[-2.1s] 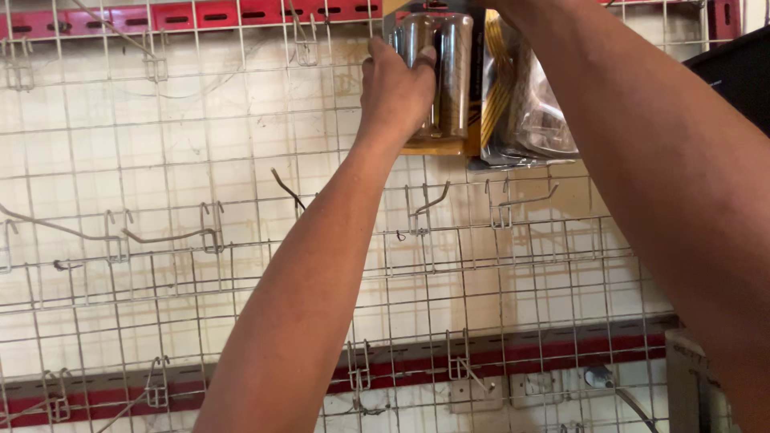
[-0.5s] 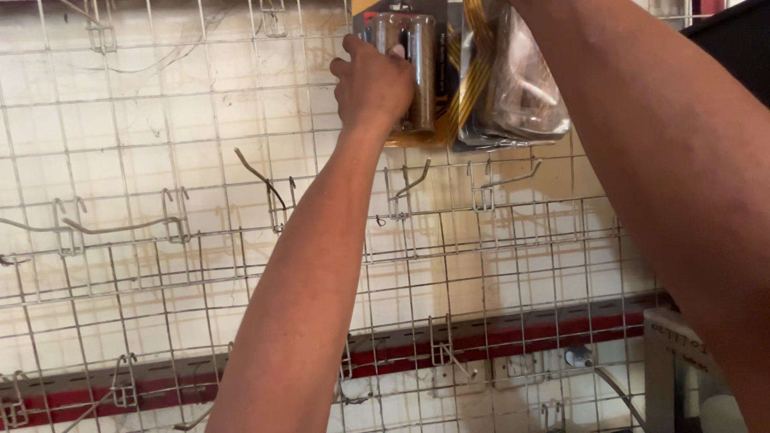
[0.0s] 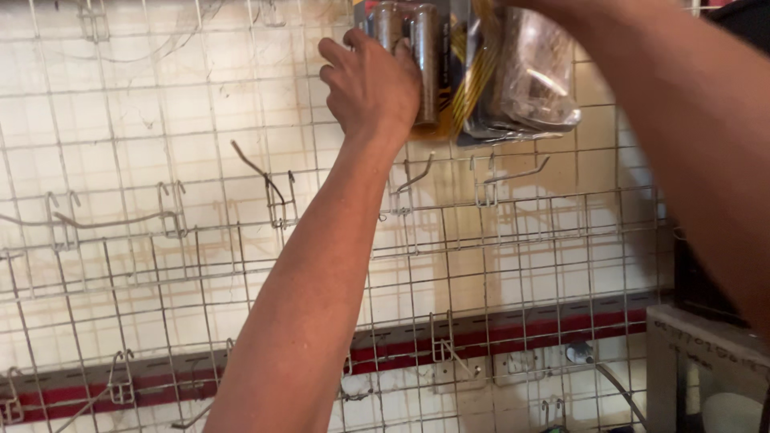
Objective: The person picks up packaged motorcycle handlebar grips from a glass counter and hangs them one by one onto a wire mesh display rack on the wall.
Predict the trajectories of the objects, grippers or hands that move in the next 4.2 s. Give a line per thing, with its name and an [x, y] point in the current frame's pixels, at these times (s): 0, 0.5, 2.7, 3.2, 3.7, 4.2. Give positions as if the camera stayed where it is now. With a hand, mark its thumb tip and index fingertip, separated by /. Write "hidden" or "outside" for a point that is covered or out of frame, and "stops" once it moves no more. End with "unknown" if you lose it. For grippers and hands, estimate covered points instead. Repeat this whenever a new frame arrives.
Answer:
left hand: [404, 45]/[347, 38] [435, 99]/[422, 8] unknown

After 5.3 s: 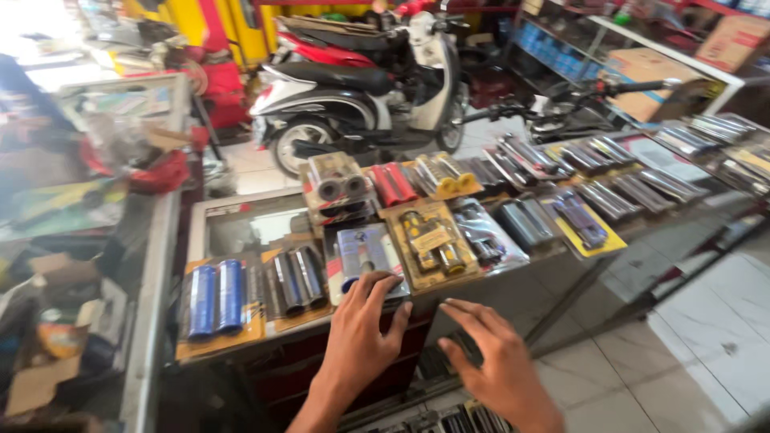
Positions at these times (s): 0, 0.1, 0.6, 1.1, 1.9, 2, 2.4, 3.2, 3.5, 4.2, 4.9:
gray-black grips in TDX pack: [334, 178] [334, 178] [328, 166] [333, 166] [374, 170] [410, 210] [527, 381] outside outside outside outside
left hand: [408, 308]/[397, 278] [387, 291]/[379, 266] [329, 164]/[297, 153] [328, 163]/[326, 172] [343, 194]/[342, 187] [378, 247]/[367, 220] outside/[485, 364] outside outside outside outside
right hand: [443, 342]/[445, 306] [419, 332]/[419, 304] [356, 279]/[348, 244] [361, 278]/[355, 244] [431, 258]/[438, 230] [458, 270]/[465, 239] [543, 404]/[579, 376] outside outside outside outside

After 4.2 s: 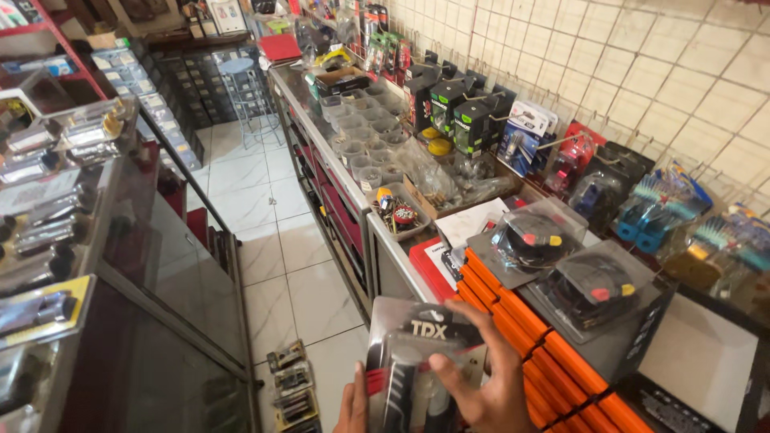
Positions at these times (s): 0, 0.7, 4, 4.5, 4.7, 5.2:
gray-black grips in TDX pack: [423, 375] [466, 353] hidden hidden hidden hidden
left hand: [384, 401]/[362, 365] [431, 352]/[421, 305] unknown
right hand: [438, 358]/[451, 303] [539, 391]/[569, 362] unknown

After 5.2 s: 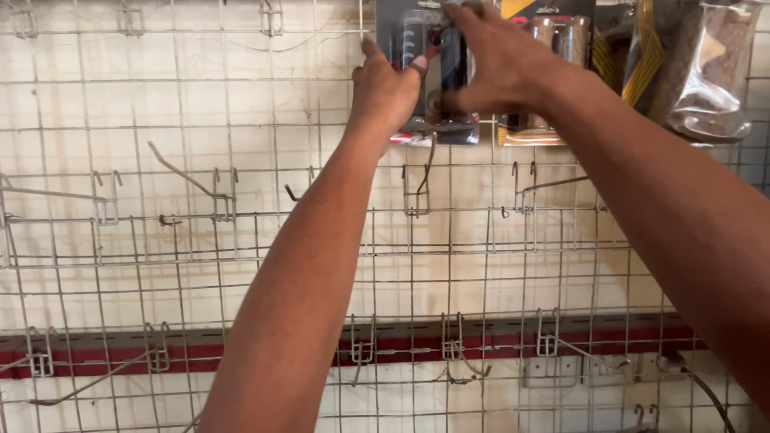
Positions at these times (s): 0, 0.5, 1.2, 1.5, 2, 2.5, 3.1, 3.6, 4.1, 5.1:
gray-black grips in TDX pack: [428, 66] [426, 74] [424, 80] [426, 84] [438, 108] hidden hidden hidden hidden hidden
left hand: [421, 58]/[370, 41] [420, 70]/[387, 68] [419, 106]/[392, 88] [416, 118]/[391, 95] [412, 138]/[401, 96] unknown
right hand: [446, 96]/outside [460, 138]/[436, 40] [457, 150]/[432, 60] [454, 162]/[432, 80] [473, 158]/[473, 87] unknown

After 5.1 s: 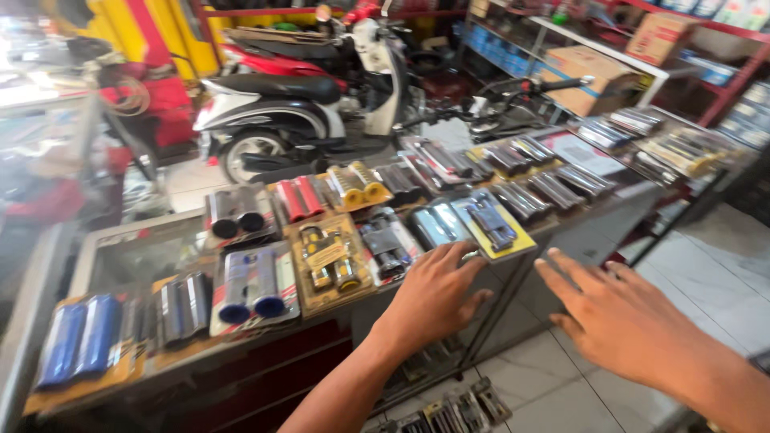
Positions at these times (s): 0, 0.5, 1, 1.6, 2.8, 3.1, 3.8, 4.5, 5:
black grips in TDX pack: [237, 213] [237, 213] [231, 163] [236, 166] [299, 182] [404, 272] outside outside outside
left hand: [487, 296]/[483, 257] [344, 233]/[333, 212] [230, 174]/[219, 170] [231, 170]/[235, 186] [276, 226]/[268, 179] [369, 281]/[367, 248] outside outside outside
right hand: [554, 317]/[542, 258] [390, 240]/[388, 200] [280, 193]/[280, 169] [251, 187]/[259, 166] [295, 226]/[354, 183] [388, 306]/[461, 276] outside outside unknown

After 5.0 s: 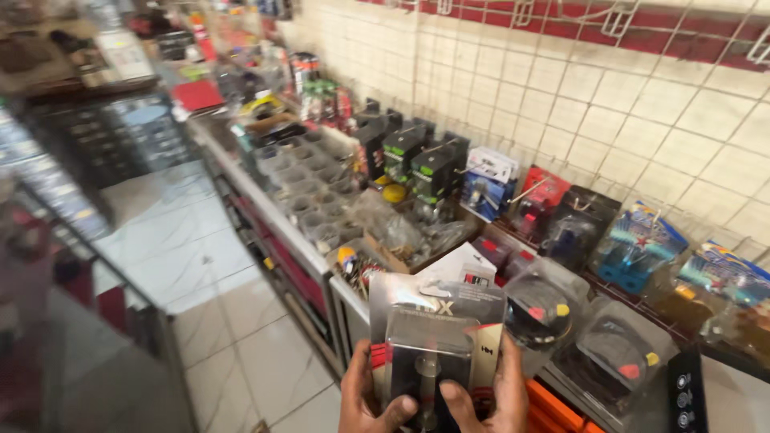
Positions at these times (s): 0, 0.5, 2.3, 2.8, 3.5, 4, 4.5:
black grips in TDX pack: [433, 355] [481, 308] hidden hidden hidden hidden hidden
left hand: [412, 404]/[397, 341] [448, 333]/[449, 284] unknown
right hand: [449, 380]/[485, 326] [526, 325]/[595, 282] unknown

